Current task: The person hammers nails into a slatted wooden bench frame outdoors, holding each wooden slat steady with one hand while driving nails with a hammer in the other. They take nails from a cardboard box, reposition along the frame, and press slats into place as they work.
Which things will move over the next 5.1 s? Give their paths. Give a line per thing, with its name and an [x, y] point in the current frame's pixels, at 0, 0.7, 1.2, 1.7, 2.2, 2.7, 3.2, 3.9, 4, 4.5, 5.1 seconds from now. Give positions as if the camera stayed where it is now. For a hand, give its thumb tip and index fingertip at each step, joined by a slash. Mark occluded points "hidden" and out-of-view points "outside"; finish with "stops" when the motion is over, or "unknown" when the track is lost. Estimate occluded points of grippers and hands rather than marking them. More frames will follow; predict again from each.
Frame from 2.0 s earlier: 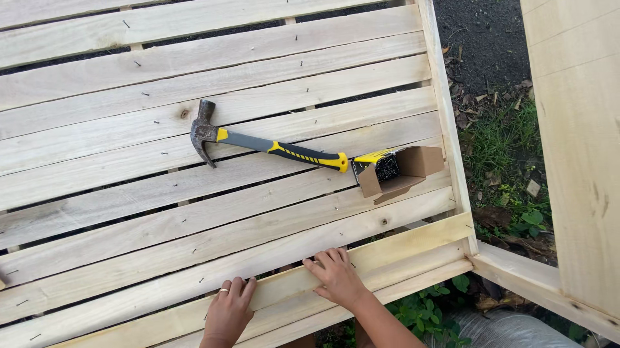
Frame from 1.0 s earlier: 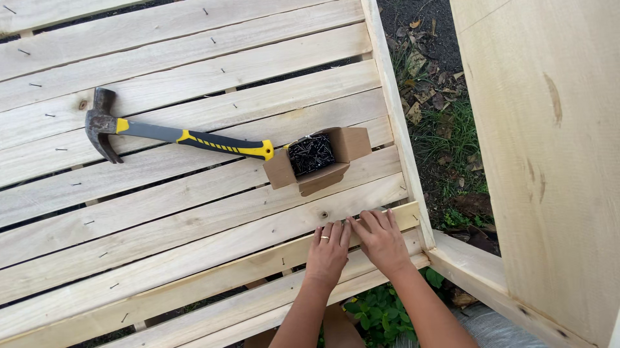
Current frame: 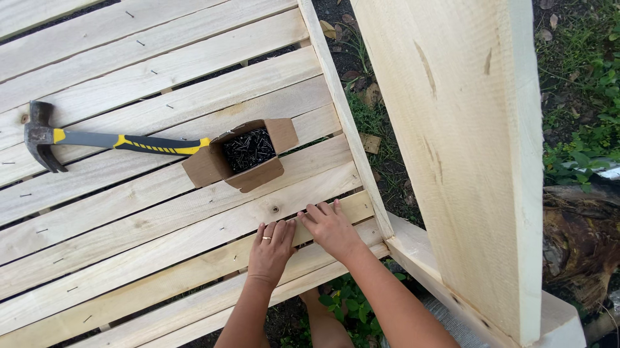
claw hammer with yellow and grey handle: [107, 140] [107, 140] [107, 140] [107, 140] [107, 140] [116, 149] [271, 184] [247, 203] [236, 207] [245, 234] [297, 250]
cardboard box of nails: [246, 155] [246, 155] [246, 155] [246, 155] [246, 155] [246, 155] [259, 158] [122, 144] [114, 149] [109, 155] [109, 155]
long yellowish wooden slat: [203, 270] [170, 271] [75, 298] [85, 304] [251, 263] stops
left hand: [296, 249]/[293, 217] [288, 233]/[284, 210] [101, 281]/[67, 276] [91, 316]/[70, 288] [91, 293]/[59, 283] [137, 250]/[120, 231] [252, 176]/[223, 168] [126, 169]/[119, 169] [123, 175]/[109, 177] [140, 140]/[149, 142] [90, 120]/[85, 126]
right hand: [307, 229]/[295, 206] [308, 223]/[298, 197] [136, 294]/[111, 277] [146, 282]/[137, 262] [145, 161]/[136, 114] [131, 156]/[141, 143] [238, 193]/[260, 196] [230, 216]/[235, 229] [219, 220]/[226, 231] [228, 250]/[234, 262] [275, 251]/[275, 262]

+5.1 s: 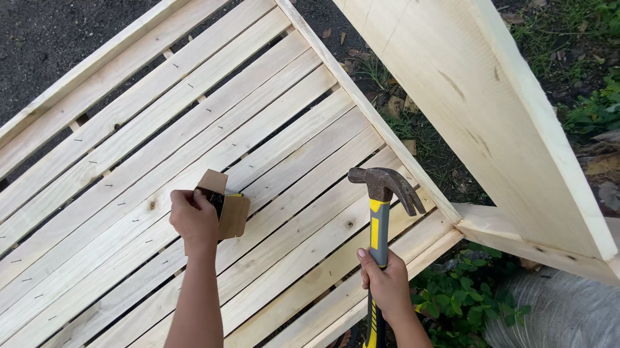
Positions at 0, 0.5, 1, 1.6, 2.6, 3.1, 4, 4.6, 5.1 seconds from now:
claw hammer with yellow and grey handle: [379, 242] [387, 239] [390, 209] [395, 212] [381, 218] [381, 217] [382, 225] [387, 221] [395, 224]
small metal nail: [193, 194] [332, 172] [338, 178] [345, 184] [390, 173] [393, 168] [392, 173] stops
left hand: [197, 186]/[194, 191] [338, 164]/[333, 165] [331, 174]/[330, 174] [351, 181]/[348, 179] [394, 171]/[394, 161] [397, 166]/[398, 163] [394, 172]/[399, 160] [391, 174]/[397, 158] [390, 174]/[396, 155]
right hand: [360, 249]/[362, 260] [372, 237]/[375, 254] [379, 221]/[384, 214] [387, 204]/[382, 209] [370, 216]/[377, 220] [370, 215]/[378, 221] [373, 220]/[369, 226] [375, 220]/[374, 227] [383, 223]/[382, 228]

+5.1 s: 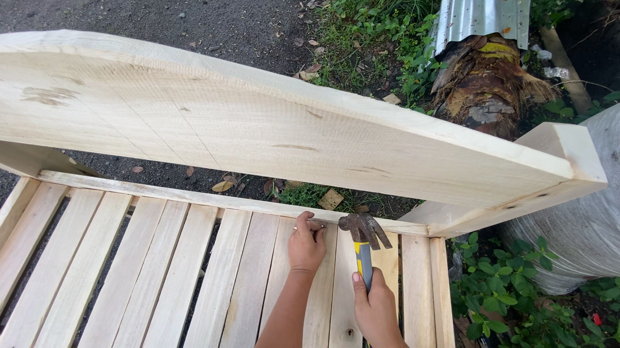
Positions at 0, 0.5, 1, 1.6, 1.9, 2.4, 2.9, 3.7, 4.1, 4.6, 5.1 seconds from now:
claw hammer with yellow and grey handle: [364, 267] [341, 264] [352, 257] [355, 257] [363, 261] [369, 265] [360, 266] [351, 264] [343, 260] [372, 260] [353, 260]
left hand: [322, 226]/[312, 208] [321, 227]/[310, 210] [323, 222]/[311, 209] [313, 249]/[293, 228] [313, 246]/[295, 222] [321, 220]/[322, 216] [320, 219]/[319, 218] [322, 223]/[320, 221] [322, 223]/[321, 220] [315, 227]/[309, 214] [313, 245]/[298, 222]
right hand: [356, 274]/[361, 279] [336, 274]/[346, 276] [346, 267]/[356, 272] [348, 269]/[356, 264] [354, 269]/[361, 274] [360, 272]/[362, 277] [351, 274]/[354, 279] [345, 273]/[352, 276] [339, 270]/[349, 270] [363, 268]/[369, 273] [344, 269]/[352, 265]

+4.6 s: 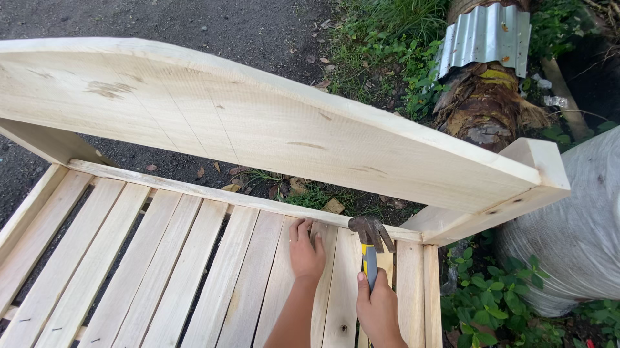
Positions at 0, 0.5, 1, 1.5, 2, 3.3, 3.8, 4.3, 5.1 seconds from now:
claw hammer with yellow and grey handle: [370, 268] [352, 266] [348, 264] [360, 256] [308, 287] [306, 287] [311, 270] [335, 279] [346, 294]
cardboard box of nails: hidden hidden hidden hidden [253, 298] [253, 298] [253, 298] [253, 298] [275, 314]
small metal nail: hidden hidden hidden hidden hidden hidden hidden [257, 245] [260, 272]
left hand: [317, 233]/[312, 220] [314, 250]/[301, 227] [317, 247]/[303, 225] [314, 238]/[299, 213] outside/[243, 329] [260, 304]/[256, 298] [258, 298]/[258, 295] [260, 247]/[261, 237] [263, 264]/[262, 261]
right hand: [361, 275]/[366, 280] [343, 274]/[350, 272] [345, 270]/[356, 269] [347, 259]/[354, 265] [291, 286]/[295, 285] [291, 299]/[295, 294] [295, 286]/[299, 283] [320, 289]/[323, 287] [330, 296]/[333, 294]

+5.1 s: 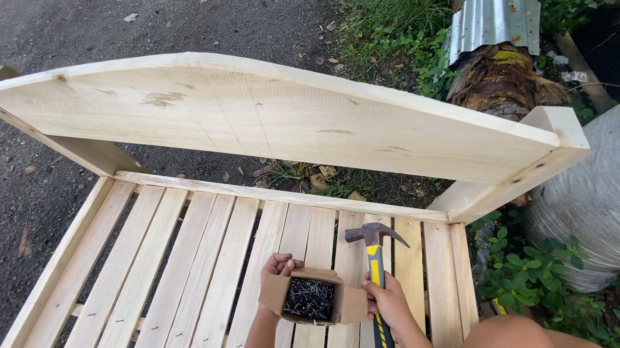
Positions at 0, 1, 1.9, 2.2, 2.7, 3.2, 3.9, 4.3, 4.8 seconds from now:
claw hammer with yellow and grey handle: [377, 276] [377, 276] [375, 280] [370, 278] [367, 272] [356, 258] [355, 253] [366, 250] [356, 248]
small metal nail: [293, 260] [287, 253] [321, 220] [322, 221] [324, 220] [324, 220] [325, 219] [322, 215] hidden
left hand: [295, 252]/[294, 249] [289, 252]/[288, 252] [321, 220]/[320, 219] [322, 222]/[320, 220] [323, 221]/[321, 220] [322, 221]/[321, 220] [323, 220]/[323, 218] [322, 218]/[321, 212] [316, 229]/[296, 209]
right hand: [361, 279]/[363, 277] [362, 283]/[364, 280] [359, 294]/[362, 285] [355, 292]/[358, 282] [355, 284]/[358, 280] [351, 266]/[357, 266] [349, 260]/[357, 258] [361, 262]/[370, 257] [348, 254]/[356, 250]

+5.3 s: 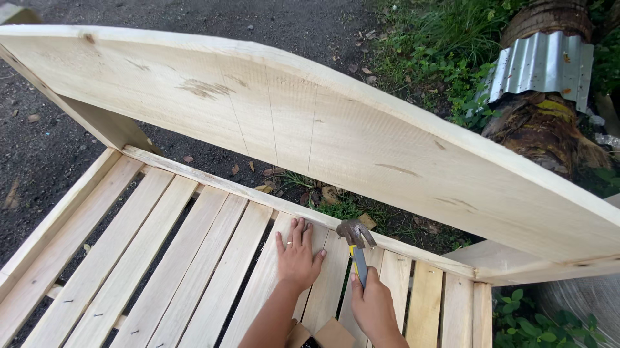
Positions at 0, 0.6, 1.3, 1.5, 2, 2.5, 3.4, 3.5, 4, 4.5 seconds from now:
claw hammer with yellow and grey handle: [360, 268] [361, 307] [381, 310] [380, 314] [364, 316] [371, 315] [356, 318] [358, 319] [357, 320] [334, 274]
small metal nail: hidden hidden hidden [308, 334] [329, 335] [338, 334] [307, 236] stops
left hand: [324, 250]/[308, 223] [300, 342]/[300, 340] [298, 343]/[298, 340] [308, 338]/[300, 340] [329, 336]/[320, 342] [333, 338]/[335, 325] [309, 236]/[305, 236] stops
right hand: [354, 278]/[362, 284] [349, 307]/[350, 315] [368, 311]/[367, 319] [361, 318]/[366, 317] [336, 331]/[349, 312] [345, 328]/[356, 313] [336, 329]/[344, 319] [336, 329]/[345, 320] [339, 327]/[347, 326] [329, 279]/[335, 285]

